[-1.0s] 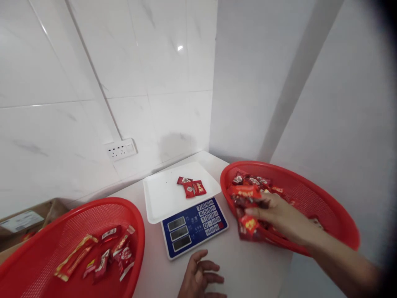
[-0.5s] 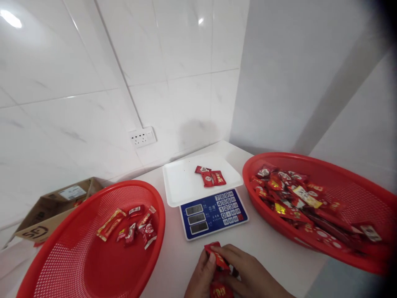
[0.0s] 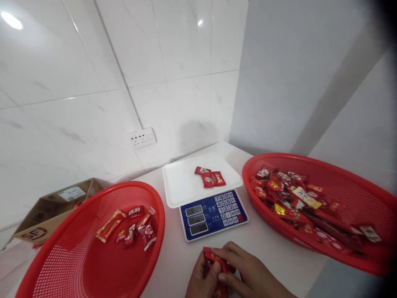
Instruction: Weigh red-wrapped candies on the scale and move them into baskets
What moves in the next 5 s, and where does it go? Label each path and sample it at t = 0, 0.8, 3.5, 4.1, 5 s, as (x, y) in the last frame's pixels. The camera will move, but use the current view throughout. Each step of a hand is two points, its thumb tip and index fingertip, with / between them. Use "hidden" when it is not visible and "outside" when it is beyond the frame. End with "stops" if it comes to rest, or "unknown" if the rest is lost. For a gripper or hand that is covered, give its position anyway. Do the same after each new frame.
handful of red-wrapped candies: (217, 270) (212, 272) (215, 247) (200, 212) (113, 241)
dark red packet with cream label: hidden hidden (272, 177) (205, 185) (199, 187)
left hand: (217, 260)/(221, 253) (208, 254)/(216, 259) (212, 229)/(214, 218) (197, 200)/(195, 191) (102, 235)/(103, 213)
right hand: (220, 275)/(205, 250) (206, 201)/(202, 188) (277, 171)/(269, 158) unknown

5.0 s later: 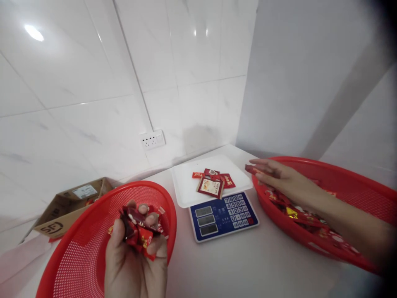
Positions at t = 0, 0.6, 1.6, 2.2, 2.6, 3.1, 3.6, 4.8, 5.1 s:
handful of red-wrapped candies: (140, 230) (169, 213) (184, 208) (189, 210) (184, 211) stops
long red candy stick: (253, 170) (260, 176) (254, 180) (249, 181) (248, 184) (217, 176) stops
left hand: (131, 224)/(129, 204) (156, 203)/(166, 193) (173, 199)/(178, 191) (178, 200)/(188, 194) (176, 198)/(184, 193) stops
right hand: (254, 173)/(248, 162) (258, 182)/(249, 168) (257, 184)/(249, 176) (256, 183)/(247, 175) (254, 184)/(247, 177) (236, 178)/(230, 168) unknown

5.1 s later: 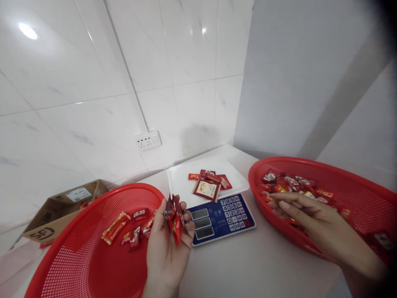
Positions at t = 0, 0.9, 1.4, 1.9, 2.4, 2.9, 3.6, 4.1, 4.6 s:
handful of red-wrapped candies: (174, 218) (176, 218) (176, 218) (177, 217) (177, 218) (180, 216) (236, 220) (267, 209) (300, 189)
left hand: (170, 203)/(176, 198) (170, 203)/(177, 198) (171, 203)/(178, 198) (172, 203)/(178, 198) (171, 203)/(178, 198) (175, 203)/(181, 199) (231, 216)/(225, 208) (255, 201)/(252, 192) (232, 254)/(227, 231)
right hand: (280, 204)/(272, 196) (277, 204)/(269, 197) (277, 205)/(268, 198) (275, 205)/(267, 198) (274, 205)/(265, 198) (272, 207)/(262, 200) (235, 230)/(231, 205) (262, 216)/(263, 192) (298, 190)/(296, 173)

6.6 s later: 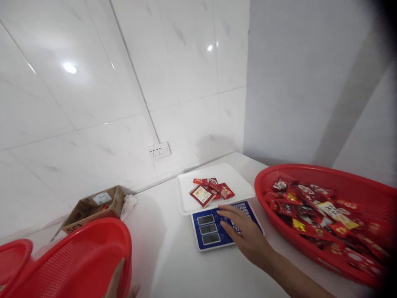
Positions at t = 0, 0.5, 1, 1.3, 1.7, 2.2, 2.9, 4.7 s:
dark red packet with cream label: (202, 195) (202, 195) (202, 195) (215, 191) (205, 184) (155, 233) (155, 233) hidden
red plastic mesh basket: hidden (136, 251) (138, 243) stops
right hand: (223, 223)/(216, 213) (238, 215)/(232, 208) (243, 233)/(237, 227) (243, 233)/(237, 227) (242, 230)/(236, 225) (242, 233)/(236, 228) (244, 231)/(238, 227) (286, 211)/(271, 195)

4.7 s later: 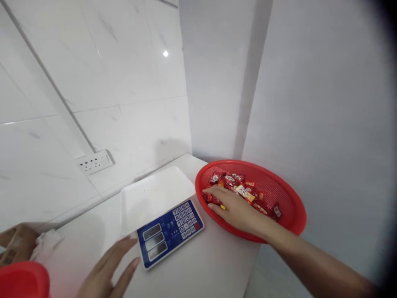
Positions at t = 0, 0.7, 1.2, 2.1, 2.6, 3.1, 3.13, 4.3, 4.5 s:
red candy with white label: hidden hidden hidden hidden hidden hidden hidden (186, 194) (162, 194)
small orange-red candy: hidden hidden hidden hidden hidden hidden hidden (178, 186) (155, 187)
left hand: (147, 257)/(144, 236) (129, 220)/(133, 217) (135, 221)/(138, 217) (140, 224)/(142, 219) (141, 225)/(144, 219) (142, 224)/(143, 220) (142, 224)/(143, 220) (151, 221)/(153, 209) (129, 217)/(132, 205)
right hand: (210, 205)/(201, 194) (255, 194)/(240, 189) (221, 219)/(204, 198) (233, 190)/(224, 186) (227, 178)/(227, 177) (224, 181)/(225, 181) (224, 183)/(224, 181) (185, 188)/(184, 185) (161, 189)/(161, 187)

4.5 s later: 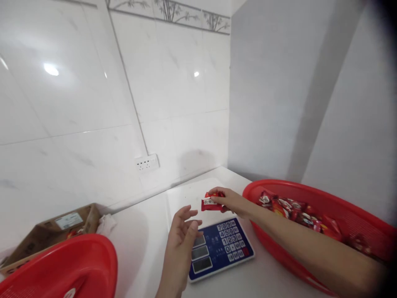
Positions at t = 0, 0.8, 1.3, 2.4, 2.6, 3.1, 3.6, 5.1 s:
red candy with white label: (211, 204) (195, 207) stops
small orange-red candy: (212, 195) (201, 196) stops
left hand: (195, 218)/(191, 207) (171, 214)/(171, 205) (181, 216)/(180, 207) (177, 217)/(176, 209) (178, 217)/(177, 209) (181, 218)/(180, 210) (183, 218)/(181, 210) (190, 221)/(185, 214)
right hand: (211, 198)/(209, 196) (223, 195)/(218, 190) (276, 214)/(264, 200) (242, 199)/(241, 182) (278, 224)/(267, 202) (316, 245)/(298, 237) (301, 229)/(314, 238) (276, 245)/(251, 216)

